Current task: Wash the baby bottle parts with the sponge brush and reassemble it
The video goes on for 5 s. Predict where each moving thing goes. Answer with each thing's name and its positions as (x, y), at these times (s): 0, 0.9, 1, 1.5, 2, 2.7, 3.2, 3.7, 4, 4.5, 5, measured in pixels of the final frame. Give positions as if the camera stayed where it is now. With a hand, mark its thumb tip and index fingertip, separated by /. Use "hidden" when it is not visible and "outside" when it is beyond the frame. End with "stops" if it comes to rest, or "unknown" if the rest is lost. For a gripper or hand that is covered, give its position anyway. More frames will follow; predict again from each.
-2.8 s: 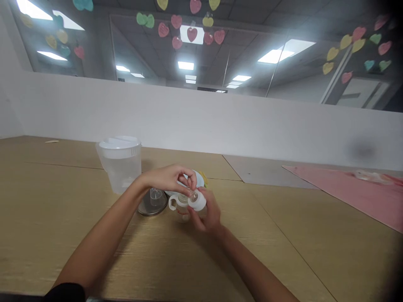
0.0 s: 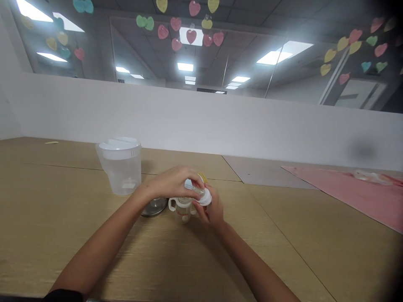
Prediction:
clear baby bottle with white handles: (183, 210) (183, 210) (183, 210) (183, 210) (188, 206) (192, 209) (191, 209) (191, 209) (191, 209) stops
white screw collar ring: (205, 198) (207, 195) (206, 194) (209, 195) (206, 188) (195, 187) (195, 194) (195, 195) (195, 195) (192, 192) (191, 193)
clear silicone nipple: (201, 192) (204, 187) (203, 186) (210, 184) (207, 181) (198, 180) (194, 187) stops
left hand: (202, 195)/(205, 192) (206, 190)/(208, 188) (206, 190)/(208, 190) (194, 192)/(196, 175) (187, 212)/(198, 189) (189, 208)/(197, 189) (192, 209)/(202, 189) (194, 208)/(202, 190) (193, 208)/(198, 193) (191, 205)/(194, 194) (193, 205)/(193, 196)
right hand: (195, 202)/(203, 186) (198, 195)/(202, 185) (199, 195)/(202, 185) (200, 192)/(203, 185) (199, 189)/(204, 179) (197, 186)/(194, 181) (196, 194)/(192, 186) (196, 195)/(193, 190) (202, 189)/(198, 190) (196, 205)/(190, 202) (199, 203)/(193, 197)

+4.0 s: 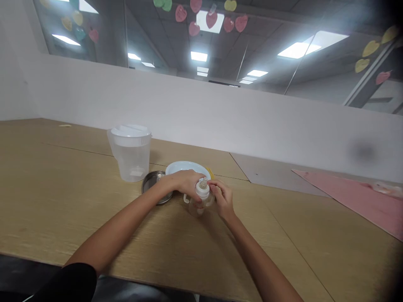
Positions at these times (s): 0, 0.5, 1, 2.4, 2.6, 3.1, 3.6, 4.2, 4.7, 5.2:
clear dome bottle cap: hidden hidden hidden hidden hidden hidden hidden hidden (162, 183) (174, 184)
left hand: (200, 203)/(206, 188) (198, 199)/(201, 189) (201, 199)/(201, 191) (200, 200)/(204, 188) (200, 202)/(207, 177) (199, 201)/(208, 175) (199, 202)/(209, 174) (197, 202)/(210, 188) (170, 185)/(174, 170) unknown
right hand: (211, 185)/(206, 186) (203, 200)/(198, 196) (207, 199)/(201, 192) (205, 190)/(205, 179) (203, 191)/(204, 180) (201, 191)/(202, 179) (202, 189)/(201, 180) (198, 192)/(200, 180) (194, 195)/(200, 182) (195, 196)/(200, 182)

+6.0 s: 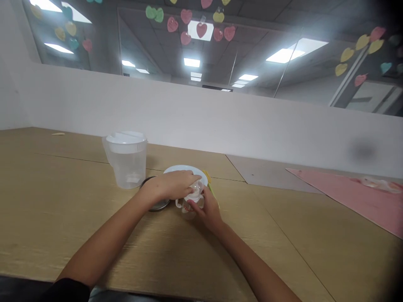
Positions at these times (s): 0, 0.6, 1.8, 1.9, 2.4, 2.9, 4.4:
left hand: (196, 188)/(202, 183) (194, 197)/(197, 186) (192, 197)/(203, 181) (192, 197)/(204, 181) (190, 196)/(198, 191) (191, 194)/(200, 180) (197, 193)/(203, 182)

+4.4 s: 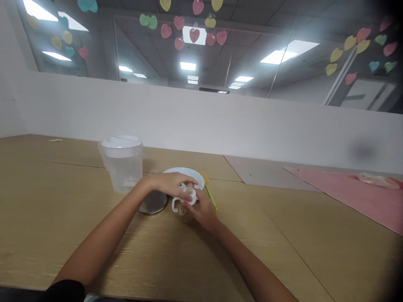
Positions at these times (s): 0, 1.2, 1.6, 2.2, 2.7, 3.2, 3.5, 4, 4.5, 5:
white screw collar ring: (190, 195) (186, 199) (188, 198) (186, 198) (190, 186) (192, 189) (190, 175) (183, 160) (177, 169) (182, 174)
clear silicone nipple: (190, 189) (186, 194) (188, 192) hidden hidden (192, 188) (189, 174) (181, 160) hidden hidden
left hand: (193, 195)/(199, 183) (187, 204)/(196, 183) (190, 208)/(199, 183) (199, 196)/(191, 180) (198, 193)/(187, 185) (190, 198)/(199, 183) (190, 183)/(199, 164) (185, 166)/(190, 149) (174, 172)/(182, 164) (187, 179)/(184, 169)
right hand: (184, 201)/(187, 189) (178, 206)/(183, 196) (179, 205)/(183, 196) (180, 203)/(185, 194) (180, 203)/(185, 191) (181, 203)/(185, 189) (181, 203)/(185, 193) stops

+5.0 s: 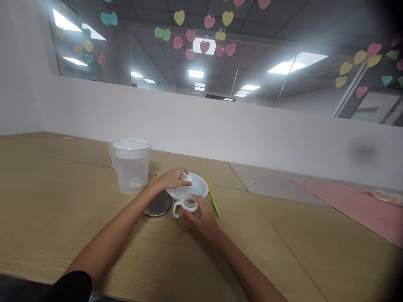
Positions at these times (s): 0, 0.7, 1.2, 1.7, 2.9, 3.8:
white screw collar ring: (186, 179) (204, 196) (207, 196) (213, 192) (199, 194) (193, 195)
left hand: (191, 184)/(188, 174) (201, 201)/(200, 193) (204, 201)/(197, 196) (210, 197)/(204, 191) (177, 192)/(175, 189) (133, 159)/(117, 139)
right hand: (184, 209)/(187, 198) (202, 198)/(204, 185) (205, 199)/(207, 187) (209, 196)/(212, 185) (201, 192)/(201, 190) (198, 194)/(199, 192)

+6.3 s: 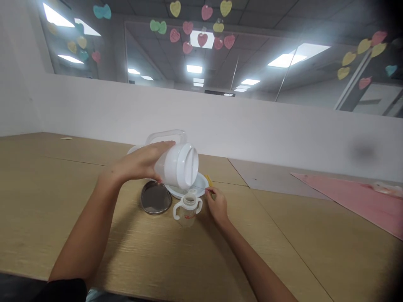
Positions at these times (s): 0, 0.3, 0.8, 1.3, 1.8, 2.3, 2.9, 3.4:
translucent lidded water pitcher: hidden (161, 158) (136, 161) (134, 163) (129, 165) stops
yellow sponge brush with green handle: (210, 182) (210, 182) (210, 182) (210, 182) (210, 182) (214, 187) (221, 179) (205, 172)
right hand: (207, 190)/(205, 189) (208, 190)/(205, 189) (208, 190)/(205, 189) (208, 189)/(206, 189) (218, 188)/(211, 189) (216, 198)/(215, 201) (221, 191)/(216, 190) (211, 189)/(208, 187)

